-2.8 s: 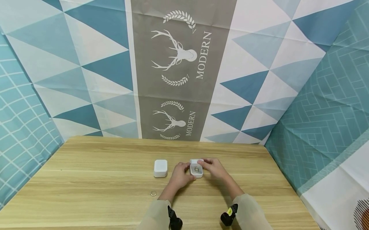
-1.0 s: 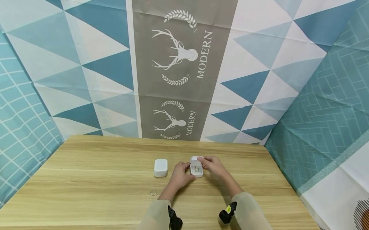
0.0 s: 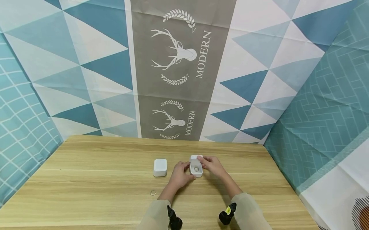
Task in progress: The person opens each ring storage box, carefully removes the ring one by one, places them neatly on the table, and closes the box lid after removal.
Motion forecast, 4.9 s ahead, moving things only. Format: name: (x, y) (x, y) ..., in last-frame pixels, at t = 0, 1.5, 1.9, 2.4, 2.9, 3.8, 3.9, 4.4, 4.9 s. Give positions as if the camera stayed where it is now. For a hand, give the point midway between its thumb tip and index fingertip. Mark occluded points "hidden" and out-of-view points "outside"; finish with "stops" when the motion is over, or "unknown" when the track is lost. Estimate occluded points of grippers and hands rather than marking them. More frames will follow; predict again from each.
right hand: (196, 158) (198, 165) (197, 166) (196, 167) (194, 167) stops

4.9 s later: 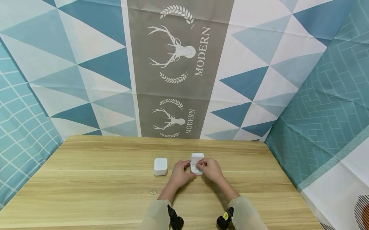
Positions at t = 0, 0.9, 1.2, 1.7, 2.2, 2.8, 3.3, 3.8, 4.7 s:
dark metal ring: (197, 166) (199, 164) (200, 164) (201, 164) (200, 166) (199, 167) (198, 171) (197, 174) (195, 178)
right hand: (194, 167) (195, 166) (196, 165) (197, 165) (197, 166) (196, 167) (195, 170) (194, 174) (191, 178)

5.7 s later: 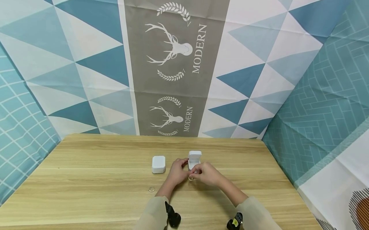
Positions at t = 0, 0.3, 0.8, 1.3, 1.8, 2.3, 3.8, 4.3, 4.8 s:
dark metal ring: (191, 178) (191, 179) (190, 180) (190, 183) (188, 185) (187, 188) (186, 190) stops
right hand: (186, 178) (186, 179) (186, 180) (186, 183) (184, 185) (183, 187) (182, 191) stops

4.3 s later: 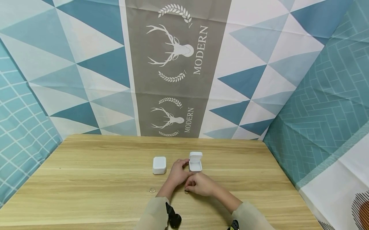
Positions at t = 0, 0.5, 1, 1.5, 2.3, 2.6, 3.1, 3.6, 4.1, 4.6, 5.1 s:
right hand: (182, 192) (183, 192) (183, 192) (187, 183) (196, 169) (199, 166) (201, 163) (202, 159) (200, 157) (197, 154) (194, 153)

